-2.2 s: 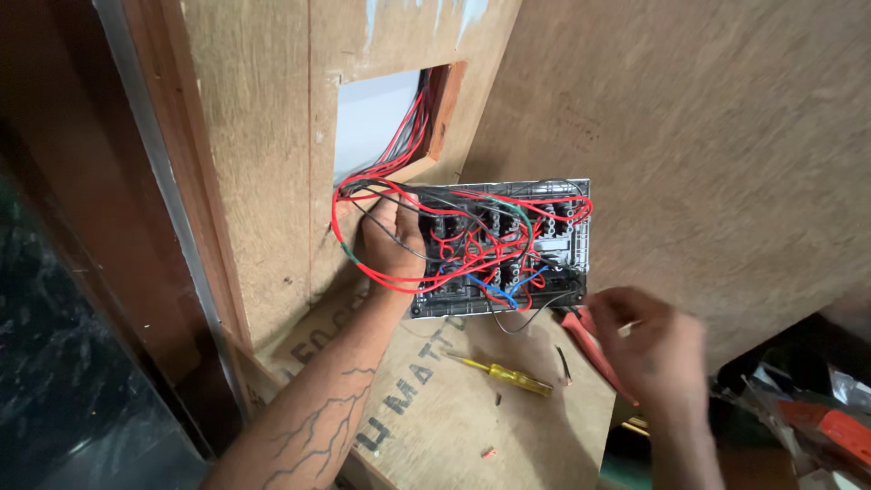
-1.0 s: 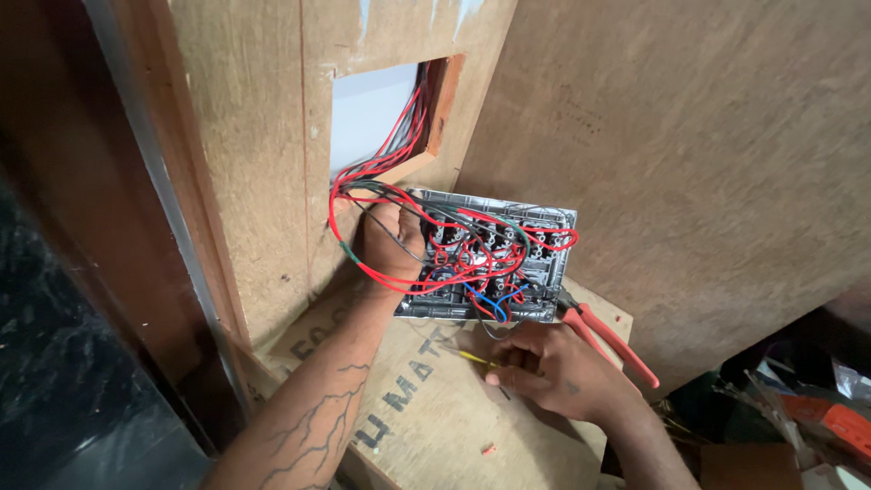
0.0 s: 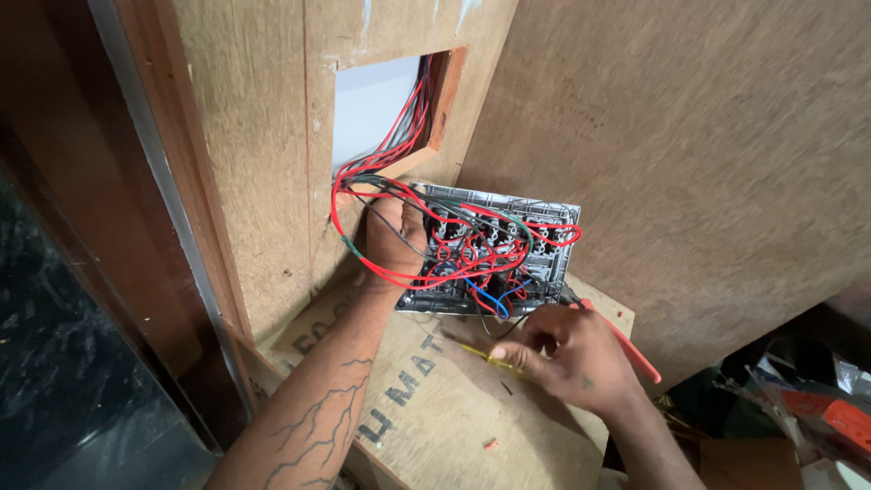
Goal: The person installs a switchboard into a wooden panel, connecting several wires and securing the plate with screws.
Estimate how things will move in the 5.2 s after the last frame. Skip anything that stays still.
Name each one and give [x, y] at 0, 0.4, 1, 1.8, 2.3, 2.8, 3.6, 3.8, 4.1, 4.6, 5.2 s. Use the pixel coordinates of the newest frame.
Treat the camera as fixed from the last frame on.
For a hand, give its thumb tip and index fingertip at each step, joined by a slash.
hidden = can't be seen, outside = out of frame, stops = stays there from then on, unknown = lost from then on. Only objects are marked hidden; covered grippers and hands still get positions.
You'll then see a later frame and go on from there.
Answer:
right hand: [494, 357]/[521, 350] [488, 354]/[510, 327] [486, 334]/[510, 312] [494, 310]/[521, 336] [515, 306]/[497, 325] [501, 327]/[502, 307] [517, 330]/[500, 293] [501, 333]/[494, 311] [520, 331]/[497, 295] [501, 321]/[491, 312] [492, 319]/[492, 315]

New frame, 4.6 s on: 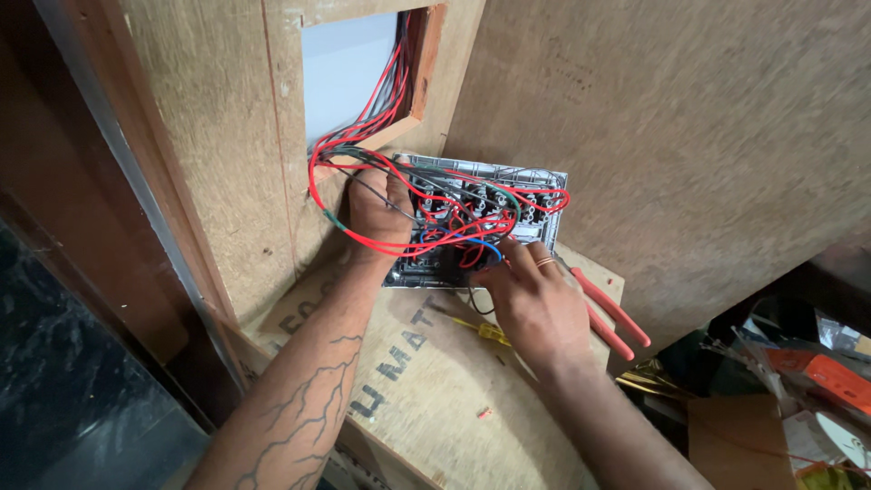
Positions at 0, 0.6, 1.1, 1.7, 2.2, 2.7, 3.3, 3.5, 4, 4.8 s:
bundle of red, black and green wires: [350, 162] [350, 162] [350, 162] [350, 162] [350, 162] [350, 162] [350, 162] [350, 162] [349, 169] [339, 180]
left hand: [402, 164]/[408, 167] [406, 165]/[409, 171] [408, 179]/[414, 175] [393, 171]/[396, 179] [396, 176]/[401, 175] [398, 172]/[405, 171] [391, 164]/[396, 187] [394, 166]/[397, 186] [400, 167]/[404, 182] [394, 161]/[396, 173]
right hand: [493, 285]/[482, 277] [484, 283]/[484, 280] [507, 272]/[493, 284] [498, 293]/[483, 266] [483, 285]/[492, 279] [493, 277]/[490, 298] [478, 295]/[482, 279] [479, 300]/[476, 280] [480, 289]/[479, 250] [449, 319]/[450, 301]

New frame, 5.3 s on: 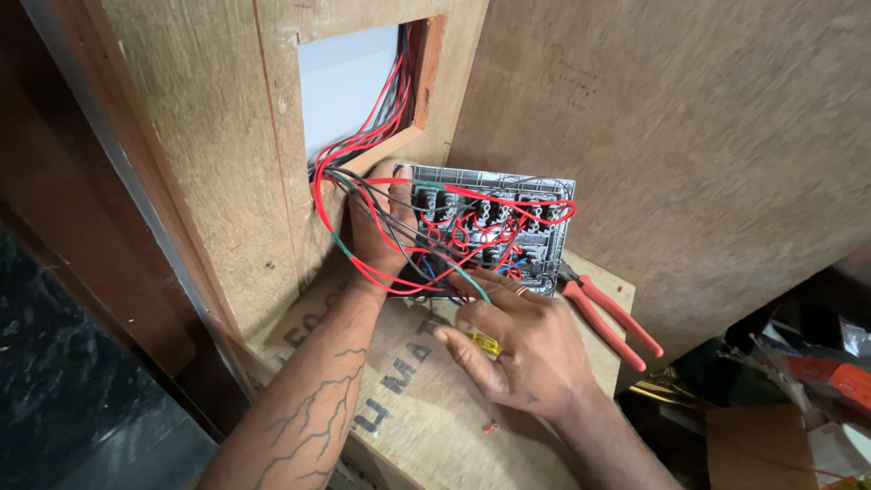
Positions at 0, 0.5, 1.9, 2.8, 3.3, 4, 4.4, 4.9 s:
black and white switchboard plate: [483, 233] [486, 238] [475, 237] [477, 234] [476, 251] [474, 238] [462, 243] [472, 241]
left hand: [407, 169]/[409, 179] [411, 171]/[412, 188] [404, 174]/[408, 181] [402, 175]/[407, 174] [377, 197]/[389, 204] [388, 212]/[395, 205] [393, 216]/[396, 214] [385, 181]/[392, 175]
right hand: [445, 338]/[468, 324] [482, 280]/[559, 206] [636, 226]/[630, 233] [563, 265]/[559, 259] [578, 270]/[567, 248] [570, 265]/[557, 244] [556, 261]/[544, 252] [564, 119]/[533, 143]

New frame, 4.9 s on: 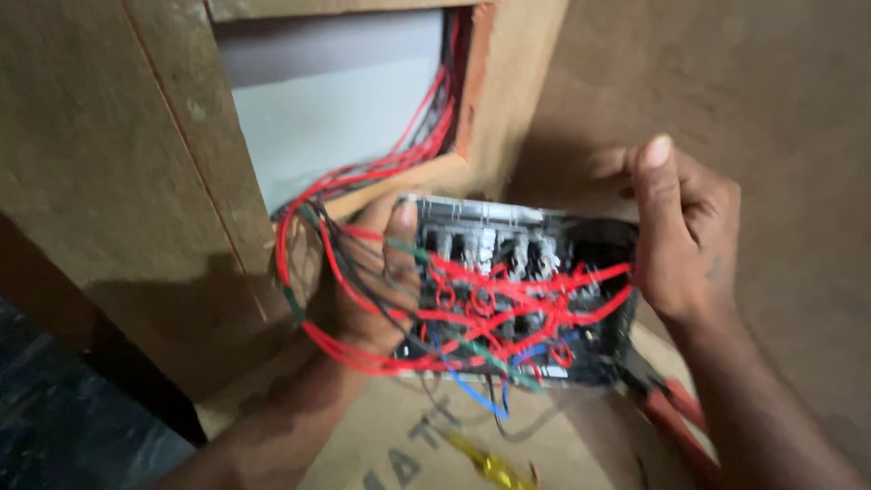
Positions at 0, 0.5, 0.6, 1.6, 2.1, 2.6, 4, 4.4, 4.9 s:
black and white switchboard plate: [514, 295] [468, 265] [475, 263] [518, 310] [542, 323] [534, 297] outside outside outside
bundle of red, black and green wires: [324, 234] [324, 234] [324, 234] [324, 234] [324, 234] [362, 283] [461, 164] [459, 186] [478, 136]
left hand: [405, 207]/[420, 198] [378, 215]/[392, 203] [379, 219]/[391, 209] [419, 224]/[436, 218] [423, 235]/[437, 224] [414, 253]/[412, 240] [482, 58]/[543, 102] [511, 138]/[519, 162] [533, 376]/[438, 160]
right hand: [673, 130]/[621, 162] [604, 222]/[532, 218] [578, 242]/[531, 233] [628, 263]/[580, 255] [630, 217]/[594, 240] [448, 423]/[461, 327] [473, 475]/[471, 298] [461, 268]/[476, 322] [503, 133]/[466, 159]

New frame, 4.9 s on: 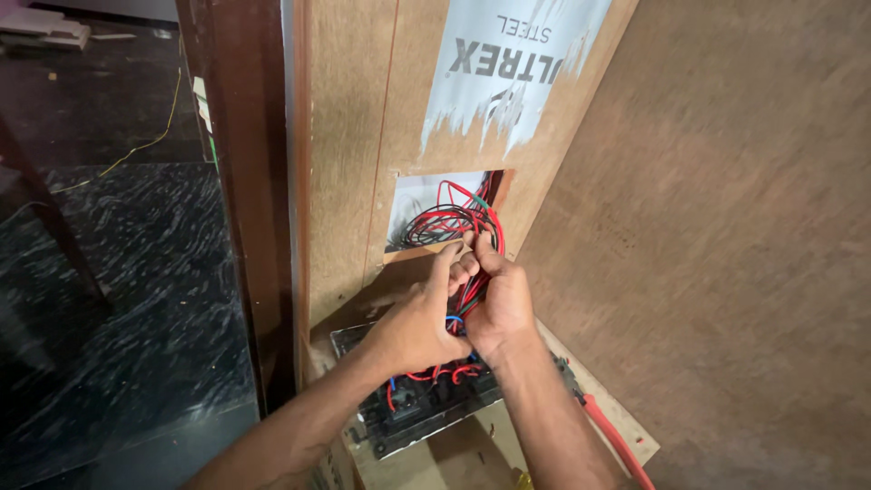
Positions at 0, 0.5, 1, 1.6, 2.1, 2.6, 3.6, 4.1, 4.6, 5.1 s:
black and white switchboard plate: [429, 388] [432, 389] [437, 386] [444, 387] [445, 389] [429, 378] [468, 341] [486, 324] [497, 318] [503, 317]
bundle of red, black and green wires: [476, 229] [434, 260] [429, 256] [449, 249] [438, 243] [434, 224] [443, 194] [439, 200] [455, 210] [467, 217]
left hand: [476, 343]/[456, 235] [460, 320]/[464, 290] [462, 319]/[471, 281] [497, 347]/[495, 281] [486, 302]/[486, 305] [482, 291]/[478, 278] [494, 238]/[480, 256] [486, 234]/[481, 255] [503, 241]/[475, 255] [491, 286]/[486, 270]
right hand: [485, 230]/[468, 238] [485, 342]/[476, 328] [483, 330]/[488, 306] [496, 350]/[480, 334] [482, 318]/[491, 317] [446, 236]/[433, 230] [551, 349]/[576, 300] [477, 350]/[598, 279] [547, 314]/[510, 289] [548, 316]/[513, 289]

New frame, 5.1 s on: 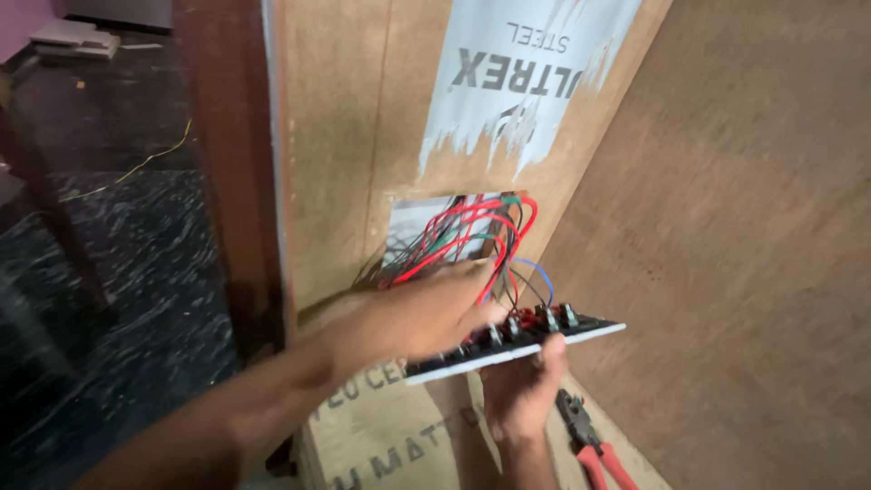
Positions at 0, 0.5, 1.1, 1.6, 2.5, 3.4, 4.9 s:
black and white switchboard plate: [510, 343] [520, 344] [539, 351] [536, 355] [533, 349] [528, 347] [514, 309]
bundle of red, black and green wires: [474, 234] [505, 272] [498, 234] [470, 217] [469, 232] [456, 224] [447, 234]
left hand: [496, 311]/[492, 292] [435, 297]/[472, 247] [460, 308]/[447, 285] [408, 202]/[441, 195] [432, 249]/[433, 239] [485, 309]/[512, 278] [452, 280]/[471, 237]
right hand: [558, 344]/[522, 312] [583, 346]/[545, 310] [612, 349]/[554, 314] [598, 345]/[552, 321] [596, 340]/[550, 322] [581, 340]/[550, 308] [599, 284]/[534, 282]

